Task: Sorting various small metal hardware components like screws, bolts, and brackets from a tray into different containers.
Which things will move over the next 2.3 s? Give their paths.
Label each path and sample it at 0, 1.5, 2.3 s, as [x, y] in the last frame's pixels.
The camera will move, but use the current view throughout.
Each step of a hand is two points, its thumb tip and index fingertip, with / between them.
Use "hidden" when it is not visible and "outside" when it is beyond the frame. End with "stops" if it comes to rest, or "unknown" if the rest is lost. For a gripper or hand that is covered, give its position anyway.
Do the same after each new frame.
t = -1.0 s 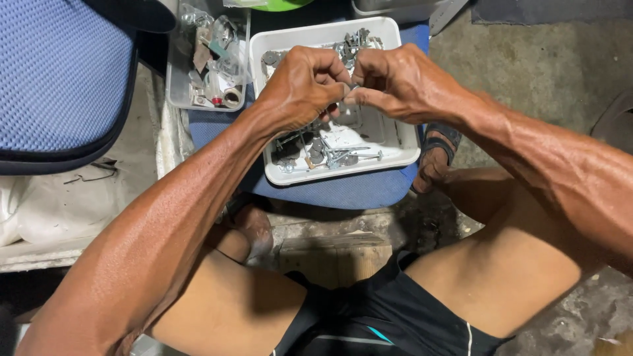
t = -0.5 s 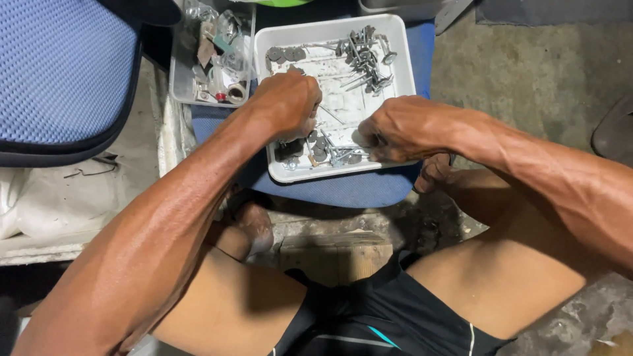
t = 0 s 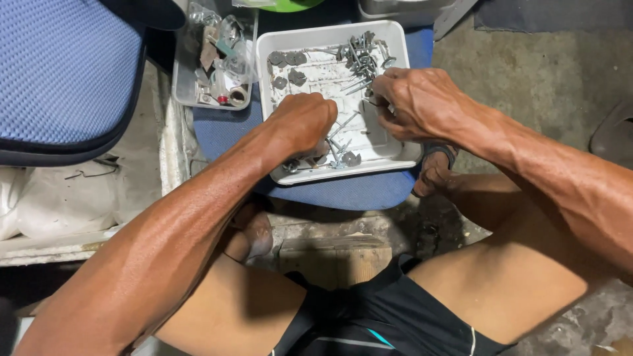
silver roofing nail: hidden [354, 94] [367, 58]
left hand: [320, 150]/[318, 144] [341, 98]/[344, 97] [337, 75]/[342, 71]
right hand: [385, 119]/[389, 108] [366, 108]/[369, 117] [371, 59]/[376, 38]

